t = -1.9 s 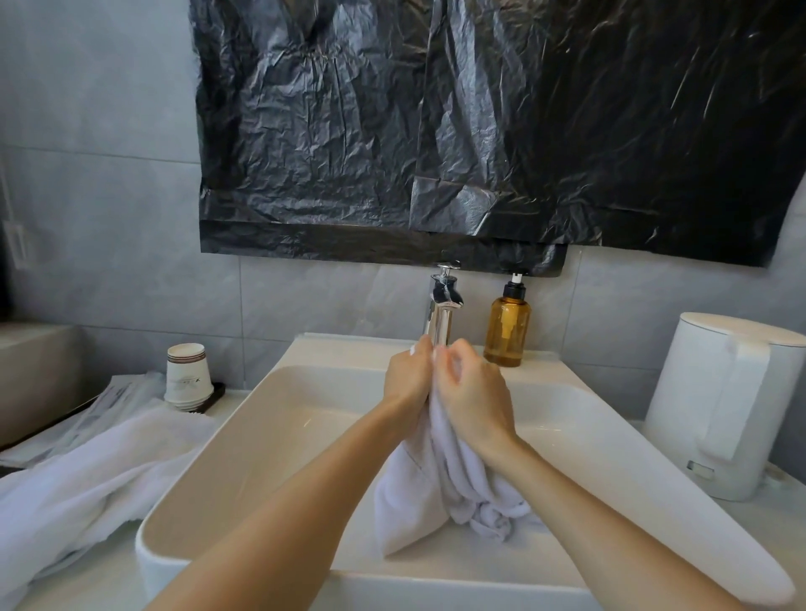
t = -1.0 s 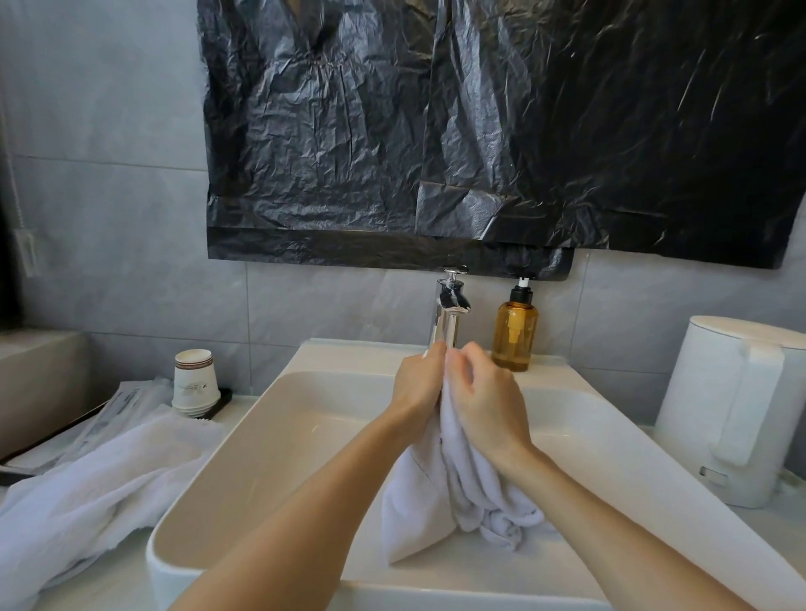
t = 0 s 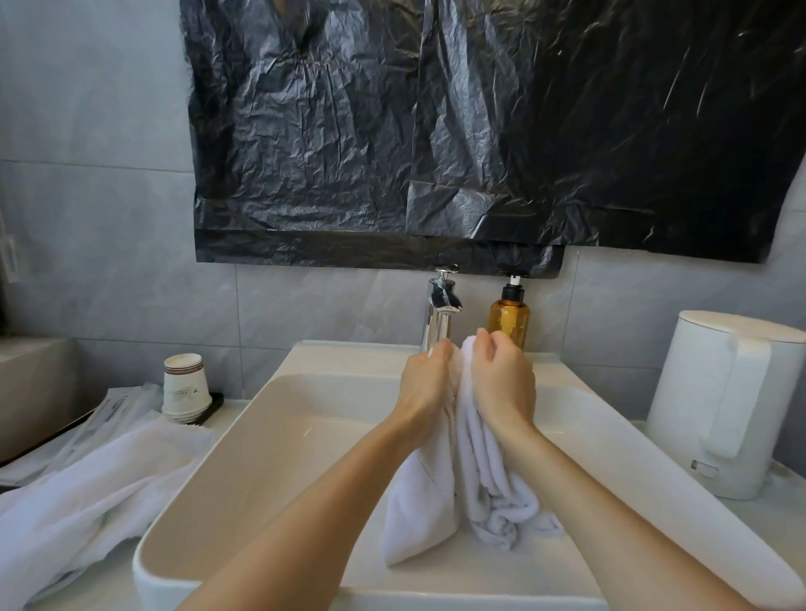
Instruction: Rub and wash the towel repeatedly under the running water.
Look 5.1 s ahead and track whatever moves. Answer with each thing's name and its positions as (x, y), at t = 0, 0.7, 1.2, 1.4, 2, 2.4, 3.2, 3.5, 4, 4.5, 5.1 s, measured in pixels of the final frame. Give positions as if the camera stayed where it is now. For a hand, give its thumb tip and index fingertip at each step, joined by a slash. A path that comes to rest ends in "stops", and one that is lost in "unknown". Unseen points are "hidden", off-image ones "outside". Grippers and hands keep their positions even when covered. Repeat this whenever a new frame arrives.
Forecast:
white towel: (458, 469) (464, 444) (468, 443) (468, 444) (452, 473) (454, 475) (449, 476) (453, 478) (450, 481) (454, 476) (455, 464)
left hand: (447, 349)/(454, 370) (416, 354)/(421, 387) (465, 330)/(467, 376) (452, 346)/(446, 378) (428, 339)/(447, 366) (443, 345)/(464, 367) (432, 341)/(446, 363) (440, 339)/(455, 361) (439, 337)/(455, 365) (442, 335)/(458, 363) (443, 331)/(455, 358)
right hand: (483, 327)/(479, 360) (515, 318)/(517, 350) (532, 316)/(524, 345) (527, 317)/(520, 346) (452, 339)/(453, 368) (472, 331)/(465, 357) (458, 338)/(456, 362) (461, 341)/(463, 366) (458, 342)/(461, 362) (470, 329)/(469, 352) (457, 333)/(456, 353)

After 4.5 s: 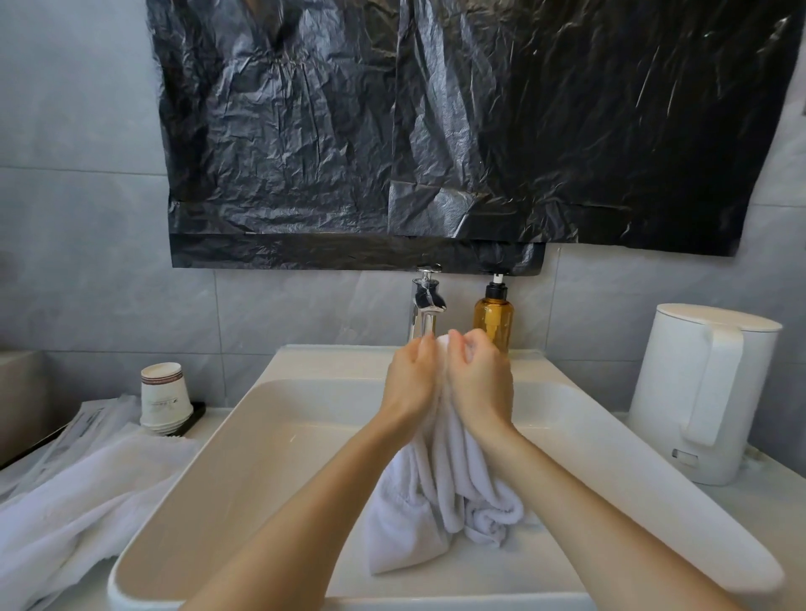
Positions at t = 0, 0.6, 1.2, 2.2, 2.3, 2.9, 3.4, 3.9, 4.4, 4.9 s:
white towel: (442, 476) (443, 464) (470, 427) (443, 446) (442, 440) (446, 475) (454, 466) stops
left hand: (426, 335)/(443, 362) (427, 331)/(440, 357) (470, 379)/(466, 383) (377, 330)/(377, 351) (385, 327)/(387, 356) (418, 347)/(428, 380) (434, 340)/(444, 380) (429, 342)/(446, 373) (436, 339)/(446, 374) (434, 342)/(439, 381)
right hand: (454, 328)/(454, 351) (441, 333)/(441, 352) (524, 297)/(523, 322) (479, 353)/(472, 368) (476, 331)/(468, 341) (436, 352)/(438, 379) (464, 339)/(461, 366) (450, 339)/(455, 371) (479, 330)/(470, 361) (469, 332)/(461, 359)

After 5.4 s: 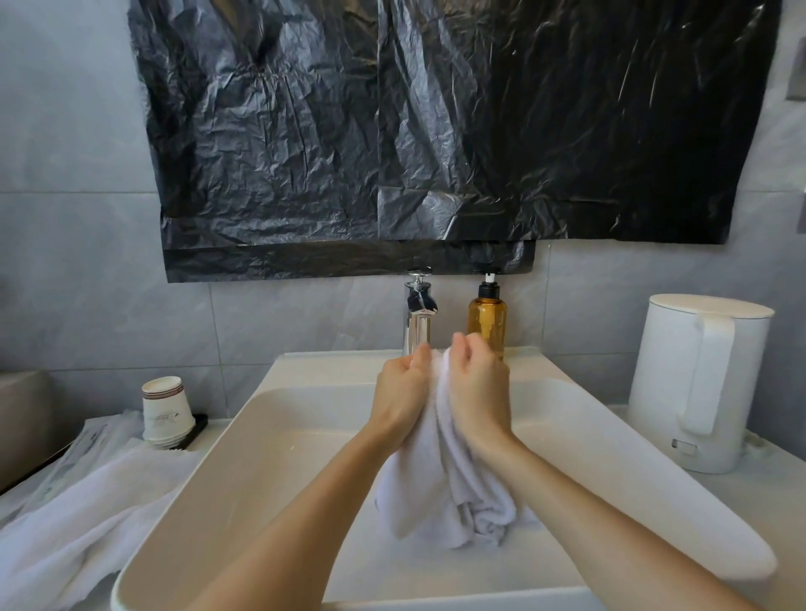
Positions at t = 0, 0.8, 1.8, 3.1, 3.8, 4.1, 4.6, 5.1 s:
white towel: (442, 466) (455, 463) (445, 460) (445, 461) (446, 457) (436, 460) (464, 423) (443, 452)
left hand: (426, 342)/(432, 382) (447, 340)/(432, 383) (417, 336)/(429, 370) (417, 345)/(434, 373) (391, 329)/(418, 358) (389, 330)/(407, 357) (456, 372)/(450, 337) (380, 357)/(394, 366)
right hand: (455, 336)/(451, 366) (477, 323)/(468, 356) (468, 323)/(463, 355) (466, 326)/(460, 362) (430, 338)/(444, 356) (409, 356)/(446, 386) (498, 314)/(483, 334) (437, 448)/(466, 386)

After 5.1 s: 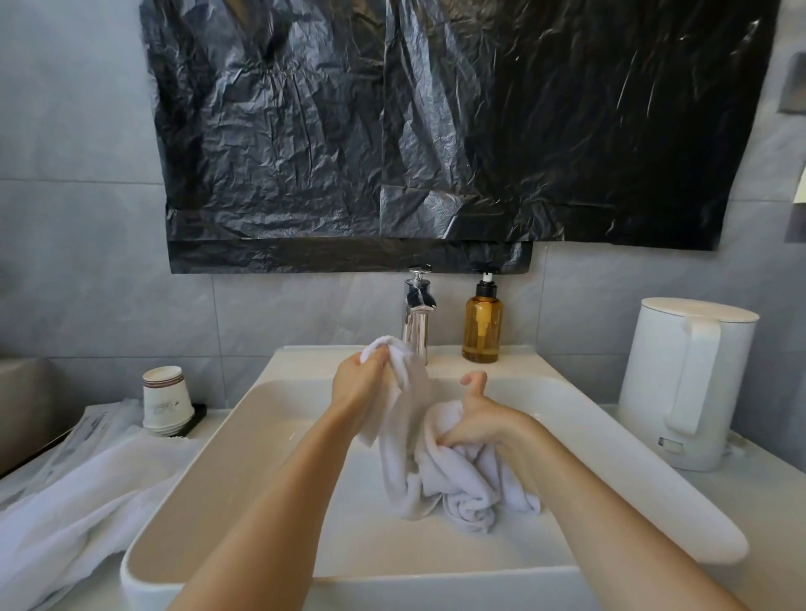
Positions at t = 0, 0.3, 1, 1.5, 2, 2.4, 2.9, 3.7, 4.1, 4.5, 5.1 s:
white towel: (438, 446) (435, 442) (447, 454) (447, 457) (451, 453) (453, 451) (441, 454) (439, 453) (439, 464) (442, 455) (438, 464)
left hand: (380, 352)/(393, 361) (370, 347)/(385, 360) (421, 342)/(427, 377) (414, 344)/(421, 376) (424, 335)/(429, 370) (433, 338)/(427, 376) (407, 335)/(414, 370) (414, 345)/(411, 372) (402, 346)/(401, 366) (410, 344)/(404, 366) (405, 341)/(404, 366)
right hand: (433, 442)/(462, 383) (451, 368)/(458, 374) (450, 333)/(450, 355) (427, 346)/(436, 373) (447, 335)/(452, 367) (458, 332)/(463, 368) (436, 334)/(442, 369) (436, 337)/(438, 371) (418, 349)/(428, 382) (448, 331)/(450, 364) (425, 341)/(438, 373)

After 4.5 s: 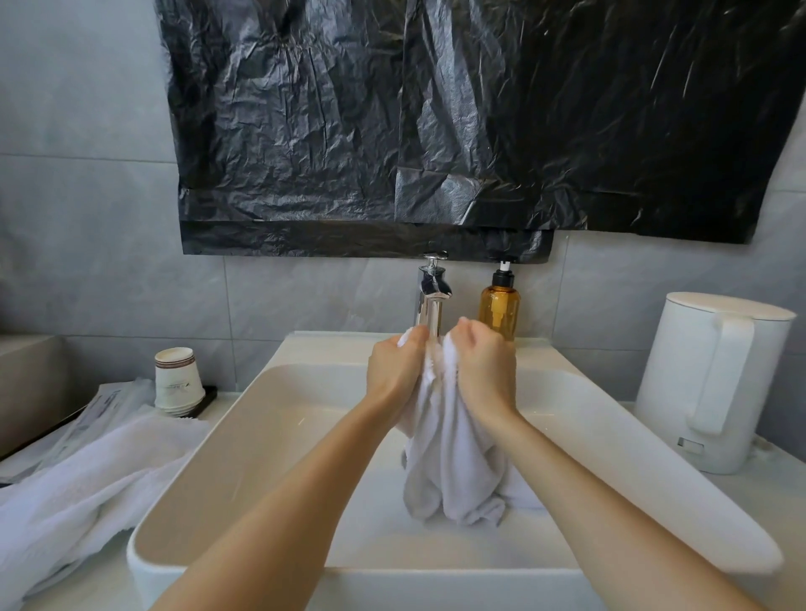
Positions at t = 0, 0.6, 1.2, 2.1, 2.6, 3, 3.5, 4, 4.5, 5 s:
white towel: (453, 446) (450, 454) (461, 428) (454, 411) (453, 446) (441, 458) (449, 445) (447, 443) (435, 448) (434, 450)
left hand: (423, 331)/(416, 354) (418, 328)/(416, 353) (454, 366)/(437, 353) (402, 316)/(406, 339) (431, 327)/(444, 359) (420, 337)/(433, 364) (437, 332)/(445, 361) (426, 334)/(440, 356) (417, 330)/(429, 356) (428, 325)/(430, 353)
right hand: (463, 319)/(465, 353) (440, 328)/(452, 362) (508, 284)/(511, 334) (514, 295)/(514, 318) (459, 316)/(458, 340) (433, 332)/(436, 355) (466, 317)/(461, 336) (458, 313)/(452, 334) (431, 325)/(429, 347) (430, 327)/(429, 349)

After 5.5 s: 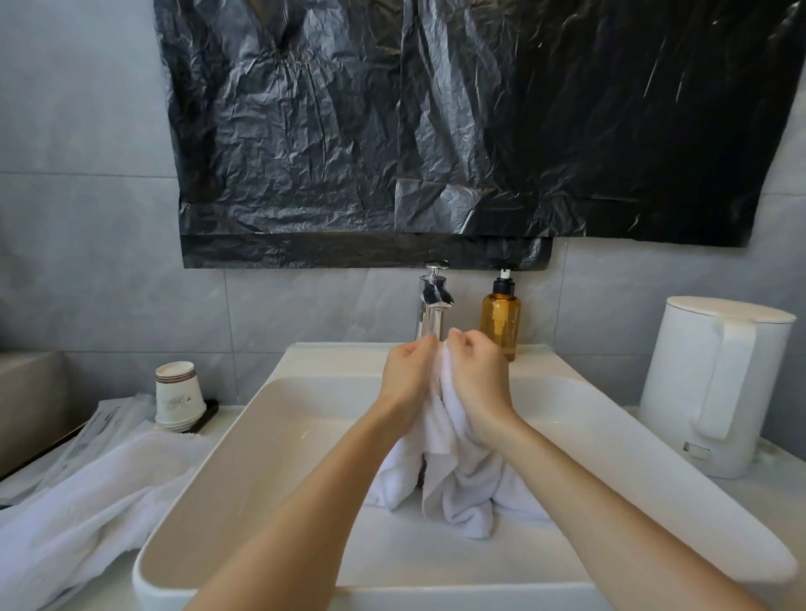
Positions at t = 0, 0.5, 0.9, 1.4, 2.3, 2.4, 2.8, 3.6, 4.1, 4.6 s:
white towel: (446, 459) (455, 458) (449, 462) (459, 458) (449, 453) (454, 450) (454, 441) (445, 435) (444, 454) (444, 461)
left hand: (437, 344)/(432, 361) (439, 351)/(439, 362) (427, 346)/(436, 368) (449, 345)/(461, 368) (416, 336)/(416, 372) (414, 337)/(425, 349) (456, 319)/(451, 363) (401, 324)/(391, 358) (406, 333)/(407, 360) (413, 335)/(423, 366)
right hand: (454, 329)/(449, 353) (462, 325)/(456, 348) (434, 343)/(427, 364) (477, 327)/(469, 349) (447, 323)/(459, 353) (462, 318)/(479, 351) (476, 306)/(484, 350) (468, 342)/(486, 367) (431, 353)/(444, 367) (444, 340)/(448, 358)

